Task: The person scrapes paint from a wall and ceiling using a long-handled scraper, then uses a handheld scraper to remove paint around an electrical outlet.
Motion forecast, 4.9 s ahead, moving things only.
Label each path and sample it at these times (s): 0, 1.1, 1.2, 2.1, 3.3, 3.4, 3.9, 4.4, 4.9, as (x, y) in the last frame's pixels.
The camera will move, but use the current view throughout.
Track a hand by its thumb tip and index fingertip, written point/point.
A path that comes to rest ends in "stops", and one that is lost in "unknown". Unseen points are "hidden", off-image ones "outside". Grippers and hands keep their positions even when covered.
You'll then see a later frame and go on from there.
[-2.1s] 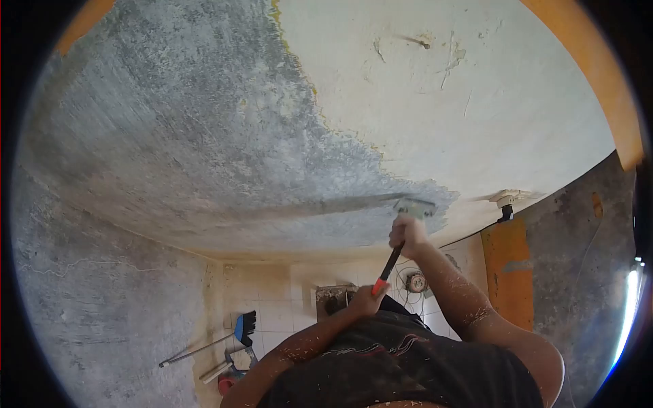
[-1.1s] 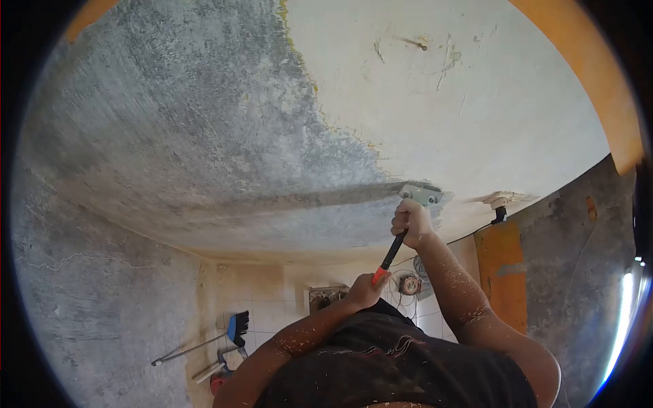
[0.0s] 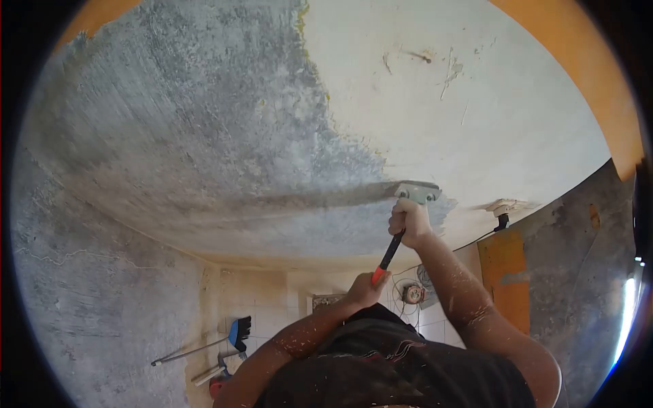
scraper with black and orange handle: (398, 238) (390, 239) (395, 228) (397, 231) (386, 243) (382, 257) (386, 232) stops
left hand: (389, 273)/(379, 286) (382, 278)/(372, 292) (383, 268)/(374, 282) (386, 273)/(376, 286) (379, 284)/(368, 297) (374, 290)/(366, 303) (375, 274)/(368, 290) stops
right hand: (396, 208)/(411, 211) (386, 211)/(398, 213) (394, 198)/(404, 202) (396, 201)/(403, 205) (382, 215)/(394, 218) (378, 229)/(389, 231) (384, 202)/(394, 205) (379, 203)/(391, 205) (385, 201)/(387, 201)

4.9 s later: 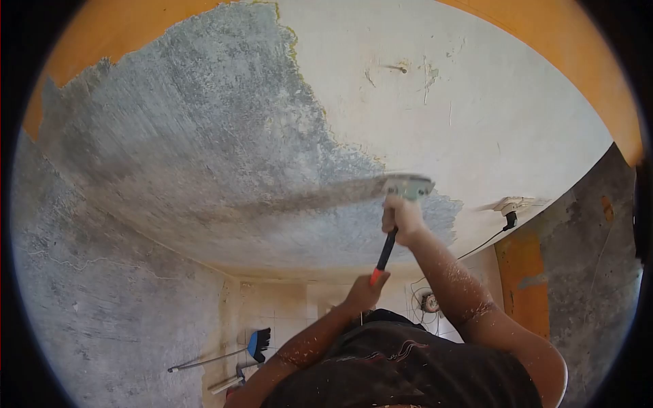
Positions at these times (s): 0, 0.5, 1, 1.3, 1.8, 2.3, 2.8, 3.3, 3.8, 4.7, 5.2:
scraper with black and orange handle: (393, 233) (383, 256) (382, 238) (381, 247) (380, 244) (382, 228) (384, 216) (377, 274) (403, 261) (418, 239) (415, 238)
left hand: (387, 274)/(378, 293) (380, 288)/(374, 307) (380, 281)/(370, 300) (380, 286)/(374, 306) (379, 283)/(369, 302) (377, 269)/(367, 286) (374, 260)/(368, 278) (363, 308)/(354, 314) (392, 298)/(385, 307) (410, 280)/(402, 292) (411, 274)/(403, 290)
right hand: (387, 203)/(389, 203) (375, 223)/(379, 225) (373, 212)/(381, 212) (371, 216)/(378, 215) (372, 212)/(380, 214) (374, 196)/(380, 198) (377, 183)/(382, 187) (379, 253)/(388, 257) (406, 231)/(411, 233) (420, 211)/(426, 213) (414, 209)/(421, 212)

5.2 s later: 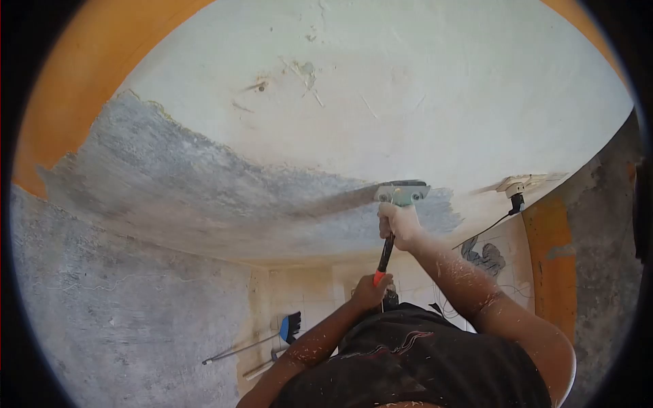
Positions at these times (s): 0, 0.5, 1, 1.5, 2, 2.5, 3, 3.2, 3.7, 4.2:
scraper with black and orange handle: (390, 238) (391, 249) (391, 251) (386, 234) (382, 217) (383, 236) (384, 250) (377, 235) (373, 217) (374, 235)
left hand: (391, 274)/(387, 288) (389, 288)/(383, 296) (387, 281)/(380, 291) (387, 273)/(382, 287) (380, 261)/(373, 275) (379, 276)/(372, 289) (383, 287)/(376, 299) (378, 273)/(370, 289) (371, 257)/(363, 273) (371, 272)/(365, 289)
right hand: (380, 208)/(388, 211) (383, 223)/(387, 224) (382, 219)/(386, 221) (376, 207)/(384, 208) (370, 192)/(374, 193) (373, 209)/(377, 213) (374, 227)/(379, 227) (366, 209)/(374, 209) (362, 193)/(366, 193) (363, 210)/(371, 209)

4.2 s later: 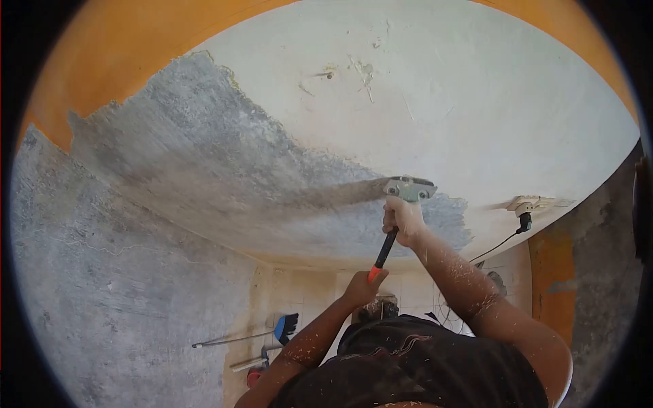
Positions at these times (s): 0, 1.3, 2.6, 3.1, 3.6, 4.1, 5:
scraper with black and orange handle: (393, 233) (385, 219) (392, 253) (392, 263) (402, 243) (395, 256) (412, 243)
left hand: (384, 269)/(375, 286) (383, 258)/(374, 274) (376, 292)/(366, 296) (361, 303)/(350, 306) (370, 281)/(359, 293) (366, 296)/(356, 306) (385, 285)/(374, 295)
right hand: (387, 205)/(394, 205) (377, 188)/(381, 192) (403, 224)/(408, 232) (418, 231)/(413, 242) (434, 203)/(422, 221) (428, 213)/(418, 234) (445, 199)/(435, 222)

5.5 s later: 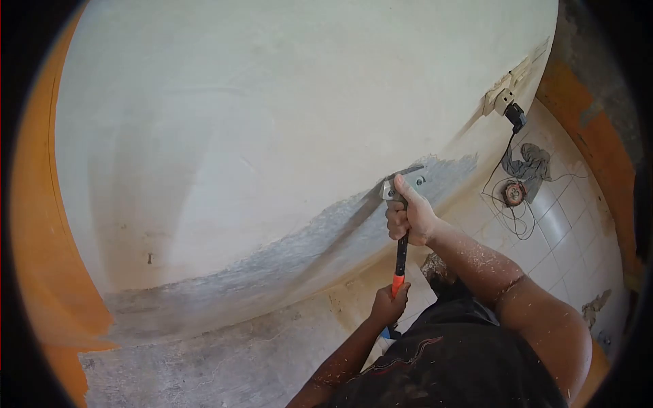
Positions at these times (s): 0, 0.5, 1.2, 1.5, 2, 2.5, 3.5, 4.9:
scraper with black and orange handle: (403, 236) (407, 245) (422, 236) (427, 228) (433, 243) (430, 225) (433, 241) (388, 225)
left hand: (407, 283)/(405, 297) (413, 291)/(412, 306) (428, 284)/(424, 297) (432, 278)/(430, 292) (440, 286)/(437, 299) (436, 272)/(433, 288) (435, 281)/(433, 298) (410, 257)/(414, 275)
right hand: (401, 174)/(407, 208) (401, 191)/(409, 221) (419, 185)/(427, 213) (419, 170)/(431, 200) (423, 189)/(432, 214) (421, 170)/(431, 197) (423, 190)/(435, 216) (349, 185)/(370, 211)

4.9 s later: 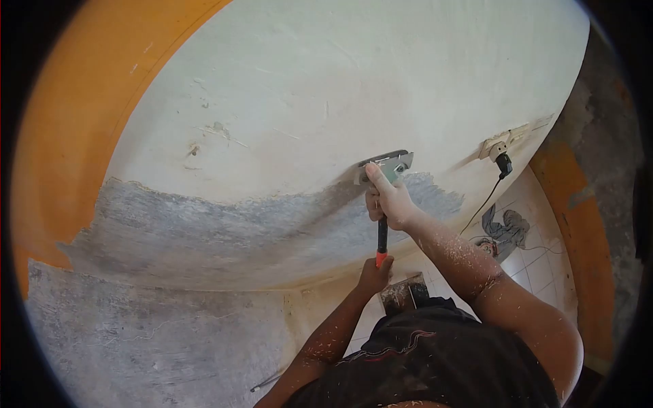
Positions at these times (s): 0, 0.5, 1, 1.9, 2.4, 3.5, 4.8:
scraper with black and orange handle: (384, 215) (382, 226) (384, 231) (380, 240) (383, 256) (339, 248) (345, 260)
left hand: (390, 255)/(388, 273) (390, 265)/(387, 283) (392, 272)/(387, 288) (386, 279)/(381, 296) (391, 290)/(388, 306) (354, 289)/(359, 295) (360, 296)/(365, 303)
right hand: (371, 166)/(379, 192) (370, 176)/(377, 199) (369, 182)/(384, 206) (372, 188)/(381, 215) (372, 208)/(381, 235) (311, 199)/(329, 225) (320, 212)/(337, 238)

